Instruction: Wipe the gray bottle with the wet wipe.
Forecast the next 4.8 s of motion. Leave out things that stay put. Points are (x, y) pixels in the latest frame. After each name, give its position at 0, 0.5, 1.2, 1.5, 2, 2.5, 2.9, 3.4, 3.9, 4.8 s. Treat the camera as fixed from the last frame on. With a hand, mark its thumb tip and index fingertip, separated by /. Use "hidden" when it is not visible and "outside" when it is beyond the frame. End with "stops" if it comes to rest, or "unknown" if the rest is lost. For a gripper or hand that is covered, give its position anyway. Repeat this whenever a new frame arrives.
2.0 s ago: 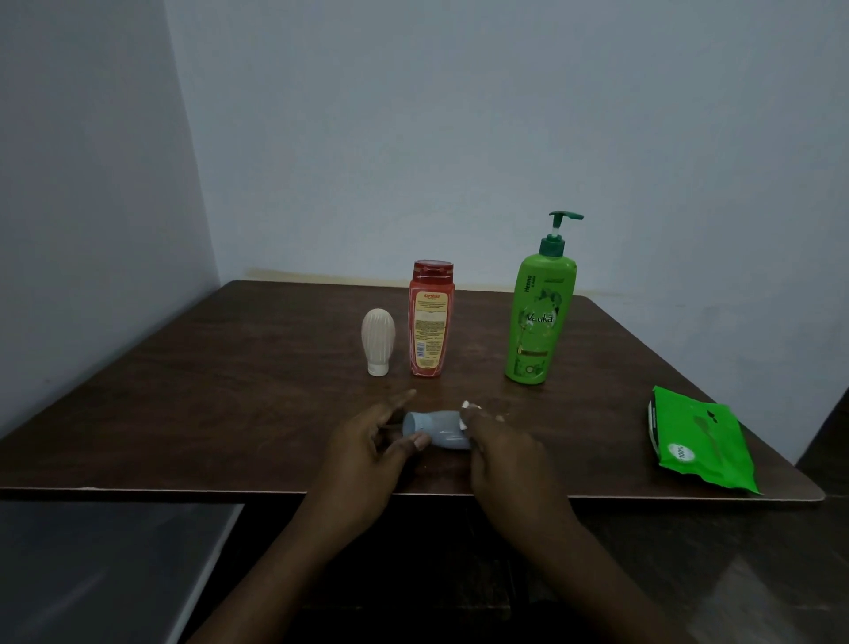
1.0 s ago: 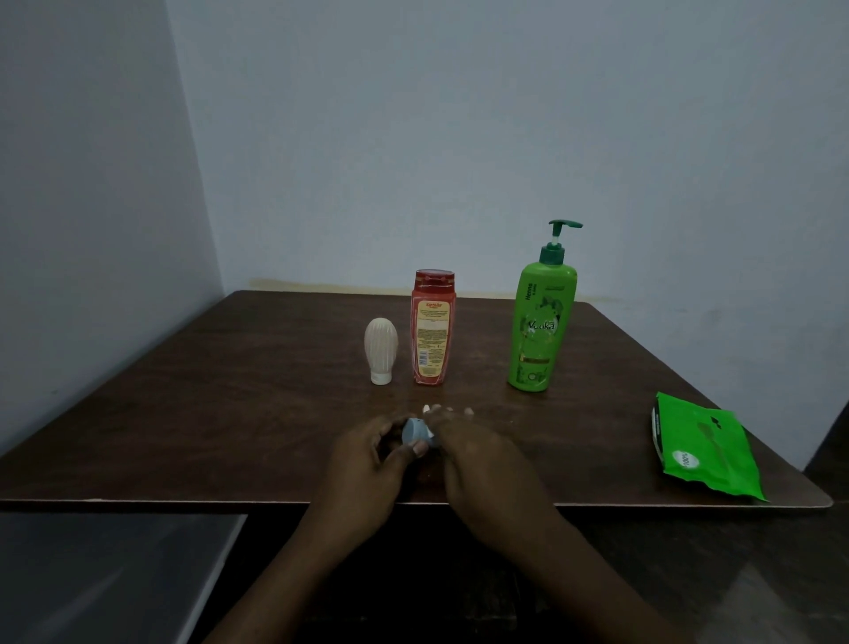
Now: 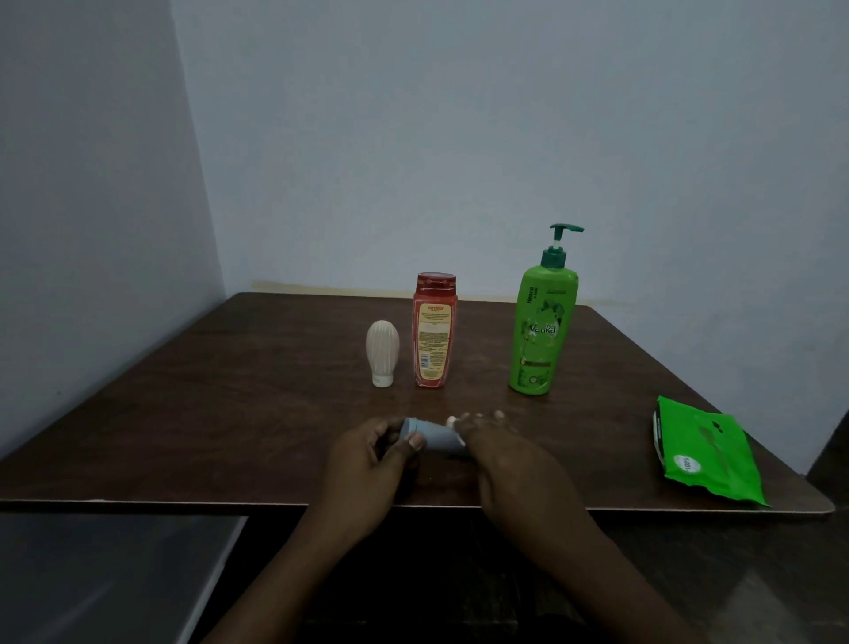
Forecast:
small gray squeeze bottle: (442, 438) (381, 442) (432, 443) (444, 433) (441, 436) (417, 429) (421, 422) (411, 416) (429, 417) (484, 369)
white wet wipe: (454, 422) (519, 419) (503, 409) (484, 402) (483, 436) (445, 439) (471, 449) (469, 446) (465, 404) (555, 446)
left hand: (416, 433)/(422, 419) (357, 395)/(376, 388) (446, 451)/(429, 412) (454, 454)/(442, 404) (440, 431)/(426, 406) (421, 414)/(416, 412) (413, 409)/(409, 401) (402, 404)/(410, 410) (424, 409)/(432, 411) (484, 386)/(472, 365)
right hand: (487, 465)/(457, 421) (536, 408)/(522, 404) (514, 412)/(503, 392) (503, 420)/(480, 391) (482, 436)/(458, 435) (478, 464)/(449, 426) (477, 446)/(458, 437) (481, 440)/(457, 432) (491, 446)/(475, 386) (579, 430)/(560, 437)

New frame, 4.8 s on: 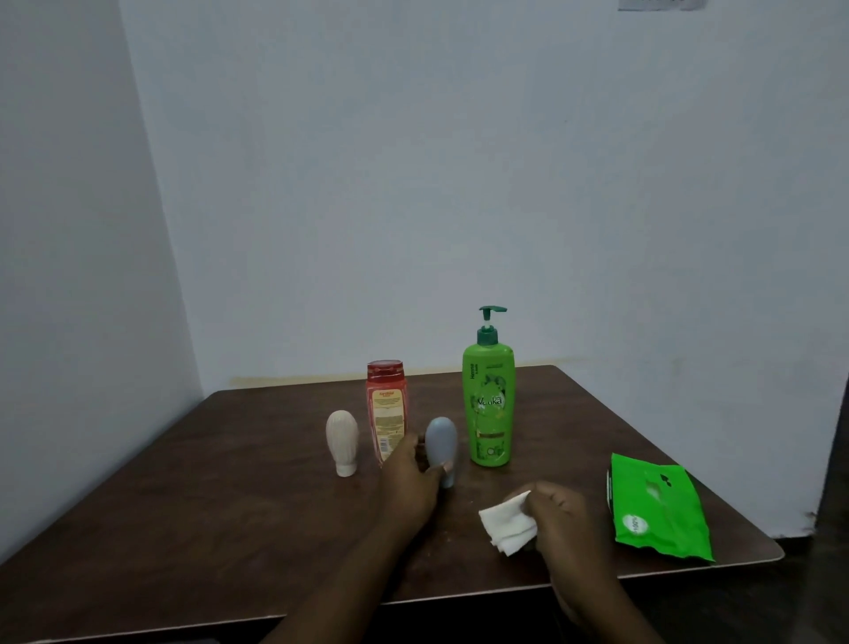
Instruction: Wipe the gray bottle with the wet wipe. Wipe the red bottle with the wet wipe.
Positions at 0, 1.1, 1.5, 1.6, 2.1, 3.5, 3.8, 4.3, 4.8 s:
white wet wipe: (508, 523) (504, 525) (506, 528) (506, 527) (507, 527) (511, 519) (527, 493) (524, 483) (375, 500)
red bottle with yellow label: (387, 413) (387, 413) (387, 413) (387, 413) (387, 413) (390, 418) (398, 459) (426, 530) (432, 527)
left hand: (446, 465)/(433, 446) (443, 457)/(429, 442) (452, 461)/(430, 442) (452, 460)/(429, 441) (451, 464)/(430, 444) (373, 377)/(393, 366) (356, 463)/(372, 416) (380, 577)/(371, 500) (371, 581)/(363, 512)
right hand: (531, 504)/(509, 513) (525, 506)/(503, 513) (527, 509)/(503, 513) (526, 509)/(502, 513) (527, 509)/(503, 515) (531, 498)/(512, 504) (546, 489)/(530, 483) (531, 489)/(517, 478) (375, 574)/(361, 527)

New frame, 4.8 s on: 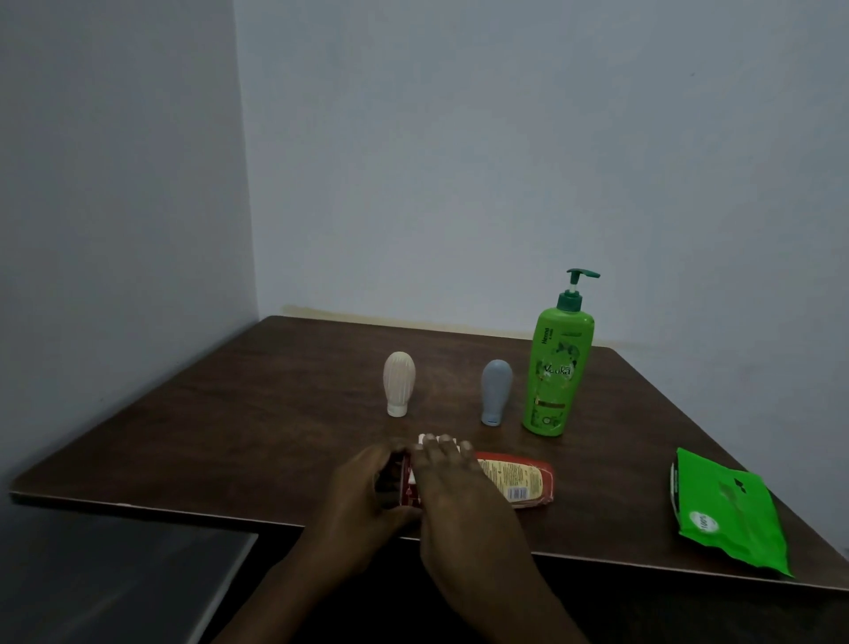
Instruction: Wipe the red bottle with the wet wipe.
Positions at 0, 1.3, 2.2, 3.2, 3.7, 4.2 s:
white wet wipe: (435, 441) (418, 451) (422, 446) (498, 449) (439, 448) (435, 475)
red bottle with yellow label: (483, 478) (485, 473) (495, 466) (472, 471) (429, 471) (480, 467)
left hand: (420, 515)/(422, 450) (417, 506)/(412, 436) (425, 511)/(411, 422) (429, 508)/(419, 432) (425, 505)/(420, 438) (420, 498)/(418, 447)
right hand: (430, 510)/(417, 464) (428, 500)/(408, 450) (435, 461)/(419, 417) (510, 455)/(490, 440) (450, 455)/(431, 440) (447, 518)/(422, 462)

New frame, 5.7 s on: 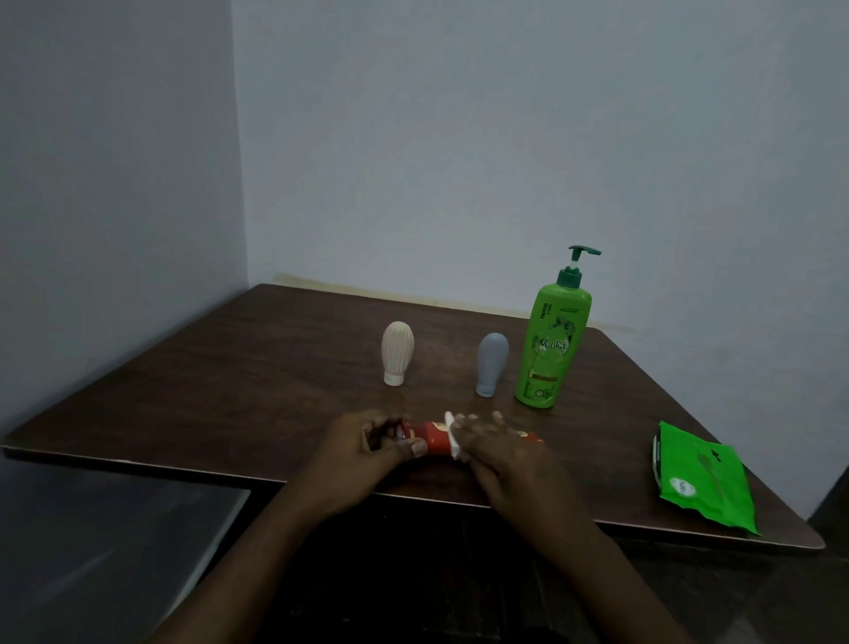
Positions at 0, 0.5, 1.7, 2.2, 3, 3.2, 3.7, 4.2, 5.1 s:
white wet wipe: (454, 433) (498, 435) (458, 439) (527, 436) (526, 435) (510, 433) (492, 423) (515, 438) (405, 433)
red bottle with yellow label: (440, 438) (461, 440) (447, 443) (474, 446) (474, 447) (470, 448) (467, 445) (465, 444) (489, 442)
left hand: (422, 443)/(421, 425) (417, 450)/(412, 418) (414, 458)/(415, 415) (416, 477)/(416, 421) (418, 485)/(420, 422) (412, 487)/(415, 423) (414, 483)/(414, 421) (414, 478)/(411, 420) (415, 479)/(404, 382)
right hand: (477, 461)/(458, 424) (505, 453)/(490, 425) (477, 474)/(452, 438) (532, 443)/(519, 422) (534, 433)/(523, 424) (507, 435)/(497, 429) (504, 443)/(489, 403) (502, 479)/(488, 434) (419, 434)/(401, 409)

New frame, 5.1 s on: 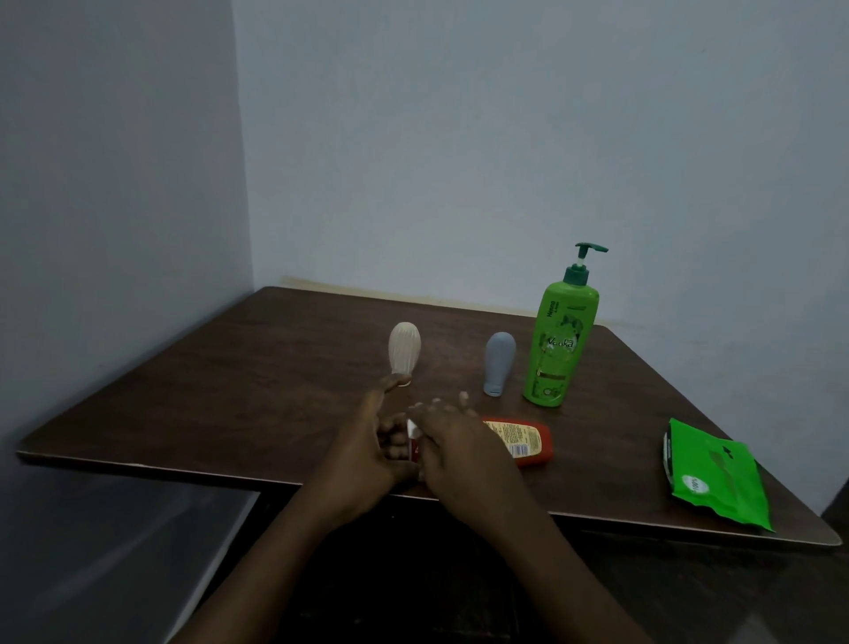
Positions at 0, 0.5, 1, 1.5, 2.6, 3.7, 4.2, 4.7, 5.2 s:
white wet wipe: (414, 430) (421, 435) (520, 426) (486, 415) (429, 416) (517, 405) (450, 402) (435, 429) (431, 426)
red bottle with yellow label: (497, 438) (480, 439) (475, 437) (469, 435) (482, 430) (474, 438) (445, 433) (479, 434) (475, 431)
left hand: (424, 475)/(412, 379) (421, 466)/(406, 381) (426, 467)/(420, 401) (429, 472)/(422, 400) (419, 455)/(426, 409) (423, 413)/(418, 427) (428, 479)/(428, 401) (425, 468)/(418, 413) (421, 459)/(417, 413)
right hand: (427, 431)/(409, 406) (438, 501)/(414, 445) (532, 441)/(514, 406) (492, 432)/(473, 401) (434, 451)/(412, 425) (525, 401)/(516, 408) (458, 413)/(445, 401) (445, 479)/(419, 451) (440, 480)/(414, 445)

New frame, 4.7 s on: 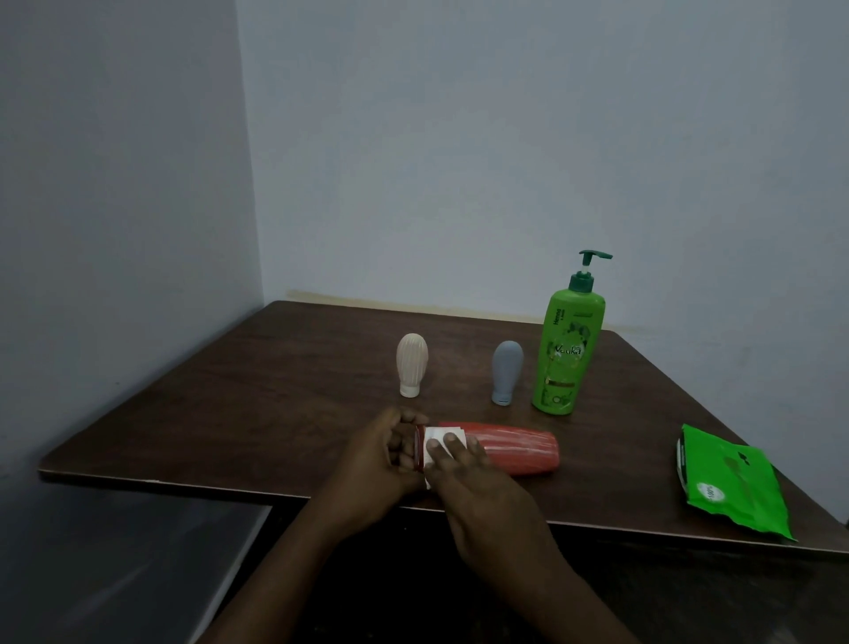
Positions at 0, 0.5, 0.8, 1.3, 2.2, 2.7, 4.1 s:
white wet wipe: (443, 444) (439, 440) (430, 430) (515, 425) (504, 436) (496, 437) (439, 436)
left hand: (434, 483)/(426, 427) (431, 474)/(425, 428) (428, 477)/(425, 427) (433, 486)/(423, 427) (432, 485)/(428, 425) (433, 469)/(429, 421) (435, 475)/(447, 435)
right hand: (455, 494)/(428, 466) (449, 496)/(423, 460) (441, 470)/(421, 431) (519, 433)/(515, 432) (508, 442)/(493, 426) (517, 475)/(489, 438) (452, 467)/(426, 439)

